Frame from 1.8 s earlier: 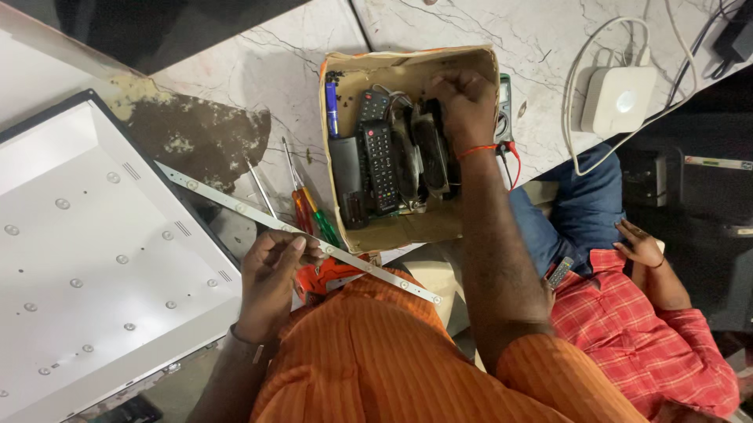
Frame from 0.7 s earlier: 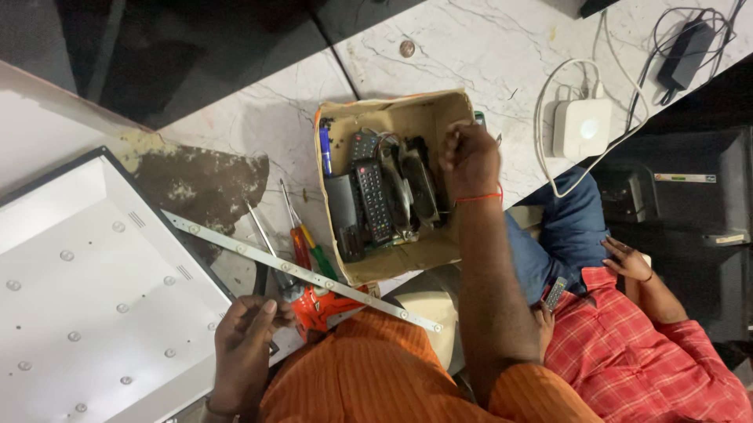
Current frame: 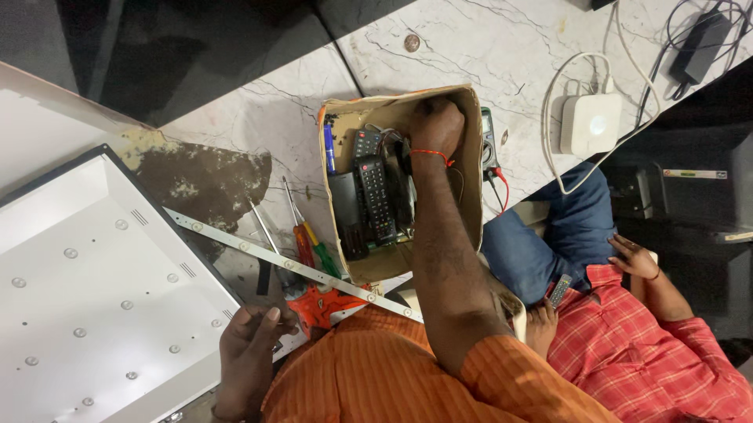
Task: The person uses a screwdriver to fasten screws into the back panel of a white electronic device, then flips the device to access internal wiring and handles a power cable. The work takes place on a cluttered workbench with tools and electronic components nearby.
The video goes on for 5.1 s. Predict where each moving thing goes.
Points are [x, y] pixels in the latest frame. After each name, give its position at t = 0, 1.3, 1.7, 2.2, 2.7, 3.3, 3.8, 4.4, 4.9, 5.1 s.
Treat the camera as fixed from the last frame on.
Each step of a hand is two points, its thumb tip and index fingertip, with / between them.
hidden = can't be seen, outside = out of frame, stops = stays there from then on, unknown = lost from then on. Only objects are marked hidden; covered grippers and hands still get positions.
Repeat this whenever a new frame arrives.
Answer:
red-handled screwdriver: [300, 236] [300, 236] [300, 236] [300, 236] [300, 236] [300, 236] [300, 236] [279, 307] [253, 393] outside
left hand: [275, 312]/[281, 315] [271, 308]/[276, 310] [309, 300]/[313, 299] [393, 243]/[389, 237] [393, 231]/[387, 229] [300, 281]/[308, 269] [232, 335]/[243, 317] [170, 399]/[184, 384] [175, 391]/[191, 386] [176, 400]/[191, 389]
right hand: [423, 100]/[429, 98] [464, 120]/[455, 119] [430, 114]/[427, 118] [418, 146]/[423, 147] [420, 143]/[418, 141] [319, 278]/[316, 279] [241, 389]/[216, 378] [315, 223]/[325, 219] [280, 383]/[277, 365] outside/[263, 417]

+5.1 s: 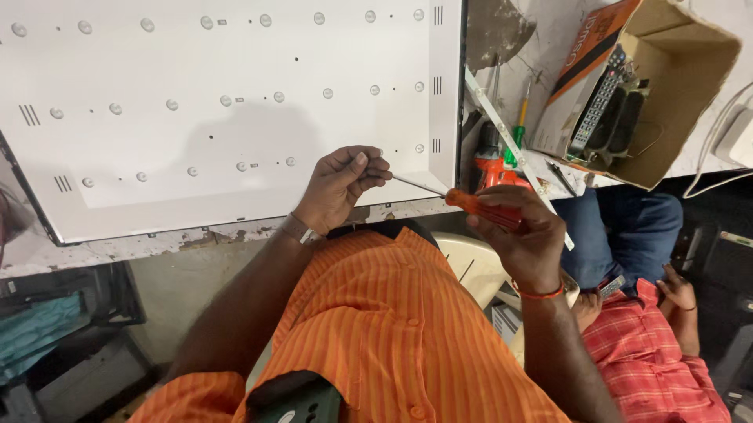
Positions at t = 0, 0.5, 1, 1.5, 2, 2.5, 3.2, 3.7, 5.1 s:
red-handled screwdriver: [461, 199] [448, 198] [445, 198] [440, 206] [443, 204] [449, 203] [422, 213] [388, 211] [345, 148]
small black screw: hidden hidden hidden hidden [372, 181] [373, 183] [359, 181] [329, 173] [298, 121]
left hand: [361, 155]/[376, 154] [346, 180]/[358, 173] [354, 187]/[366, 182] [359, 189]/[370, 188] [357, 179]/[374, 177] [359, 181]/[374, 177] [350, 180]/[363, 177] [338, 178]/[351, 175] [282, 182]/[304, 175]
right hand: [470, 219]/[484, 200] [464, 219]/[478, 201] [460, 217]/[475, 201] [456, 221]/[468, 209] [459, 221]/[472, 209] [467, 219]/[480, 208] [436, 230]/[451, 225] [406, 233]/[419, 226] [366, 171]/[356, 146]

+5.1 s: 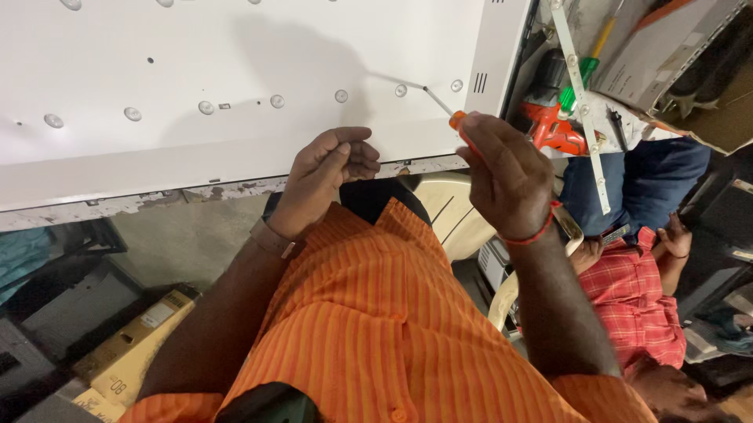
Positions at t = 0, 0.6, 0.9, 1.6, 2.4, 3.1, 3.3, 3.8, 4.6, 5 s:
red-handled screwdriver: [459, 121] [462, 119] [473, 116] [468, 116] [510, 190] [516, 208] [516, 211] [516, 216] [521, 202] [531, 173]
small black screw: [425, 88] [426, 89] [429, 91] [426, 89] [440, 84] stops
small black screw: hidden hidden hidden hidden hidden [391, 146] [392, 149] [398, 152] [422, 152] [434, 132]
left hand: [343, 144]/[368, 134] [352, 142]/[355, 145] [357, 137]/[365, 136] [361, 130]/[370, 128] [372, 132]/[382, 124] [375, 140]/[384, 134] [376, 143]/[384, 136] [388, 149]/[394, 141] [399, 143]/[404, 137] [406, 132]/[416, 116]
right hand: [464, 145]/[470, 117] [457, 129]/[476, 93] [466, 122]/[500, 89] [464, 126]/[489, 102] [528, 210]/[619, 192] [524, 234]/[629, 218] [524, 241]/[629, 226] [522, 244]/[622, 231] [523, 221]/[614, 210] [542, 190]/[624, 170]

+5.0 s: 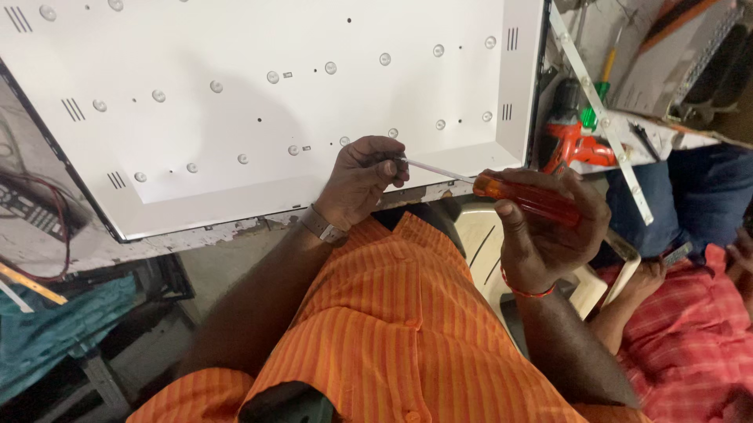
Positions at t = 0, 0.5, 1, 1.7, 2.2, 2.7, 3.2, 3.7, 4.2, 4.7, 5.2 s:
red-handled screwdriver: [488, 186] [481, 59] [452, 36] [420, 15] [419, 15] [417, 28] [419, 26] [413, 30] [425, 28] [425, 30] [419, 92]
small black screw: [400, 159] [419, 41] [400, 23] [384, 11] [384, 12] [383, 18] [388, 20] [377, 12] [383, 21] [386, 22] [387, 27]
left hand: [390, 163]/[398, 149] [332, 134]/[357, 128] [326, 144]/[338, 143] [323, 137]/[331, 146] [317, 137]/[331, 137] [318, 136]/[331, 135] [320, 137]/[332, 137] [317, 137]/[330, 138] [318, 136]/[330, 137] [318, 136]/[322, 136] [306, 115]/[320, 117]
right hand: [503, 200]/[565, 175] [489, 70]/[531, 32] [460, 50]/[485, 14] [419, 36]/outside [419, 28]/outside [413, 46]/outside [425, 34]/[428, 7] [429, 37]/[416, 18] [426, 36]/[435, 21] [421, 39]/[436, 12] [444, 99]/[487, 54]

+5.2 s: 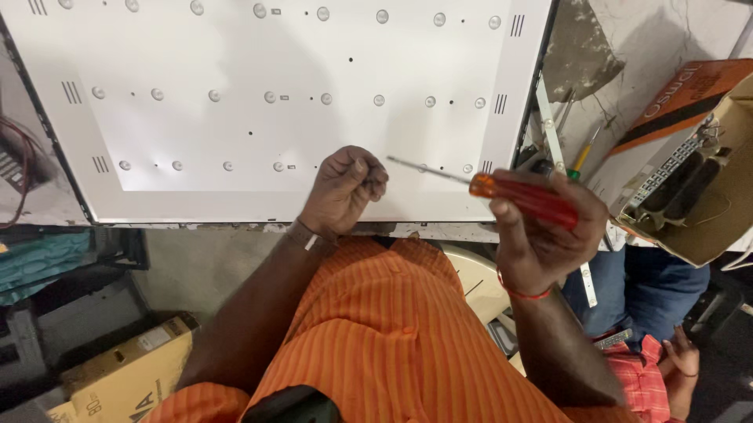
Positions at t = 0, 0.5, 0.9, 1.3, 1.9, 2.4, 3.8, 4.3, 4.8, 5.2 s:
red-handled screwdriver: [484, 186] [486, 204] [489, 210] [485, 210] [479, 208] [488, 195] [526, 7] [516, 1] [510, 2] outside
small black screw: hidden [387, 172] [383, 179] [390, 182] [393, 182] [398, 170] hidden [469, 14] stops
left hand: [359, 159]/[371, 164] [372, 168]/[388, 168] [377, 177]/[385, 173] [381, 180]/[386, 173] [383, 178]/[388, 173] [381, 176]/[393, 161] [353, 167]/[356, 169] stops
right hand: [504, 197]/[554, 177] [501, 224]/[559, 199] [508, 229]/[568, 210] [500, 230]/[557, 212] [494, 231]/[550, 207] [505, 215]/[567, 193] [508, 13]/outside outside [518, 5]/outside outside

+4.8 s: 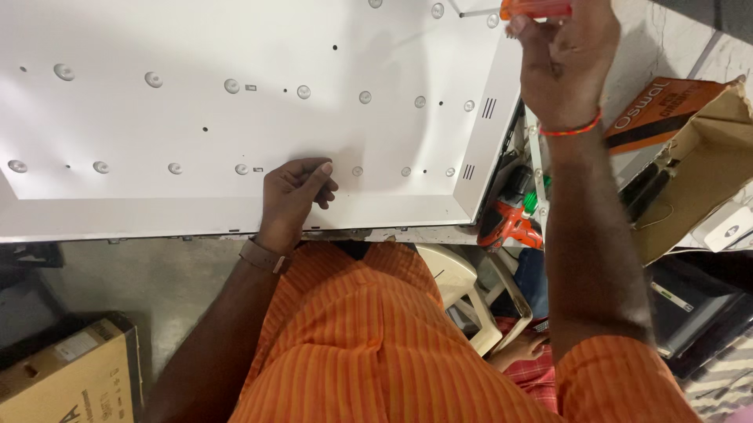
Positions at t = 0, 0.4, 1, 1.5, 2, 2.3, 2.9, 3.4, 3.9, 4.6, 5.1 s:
red-handled screwdriver: [515, 9] [518, 4] [525, 20] [429, 159] [432, 169] [390, 189] [355, 204] [335, 221] [341, 222] [344, 213] [354, 125]
small black screw: hidden hidden hidden hidden hidden hidden hidden [282, 195] [286, 192] [275, 195] [285, 113]
left hand: [327, 167]/[331, 167] [323, 170]/[331, 166] [316, 169]/[328, 162] [315, 140]/[330, 135] [295, 153]/[302, 155] [292, 178]/[302, 172] [261, 187]/[277, 183] [267, 191]/[282, 184] [273, 192]/[281, 186] [282, 189]/[292, 178] [264, 202]/[280, 209]
right hand: [522, 13]/outside outside [521, 18]/outside [445, 159]/[510, 112] [445, 169]/[508, 131] [405, 190]/[449, 149] [374, 209]/[417, 168] [359, 233]/[392, 193] [365, 235]/[401, 210] [367, 225]/[403, 197] [369, 129]/[393, 99]

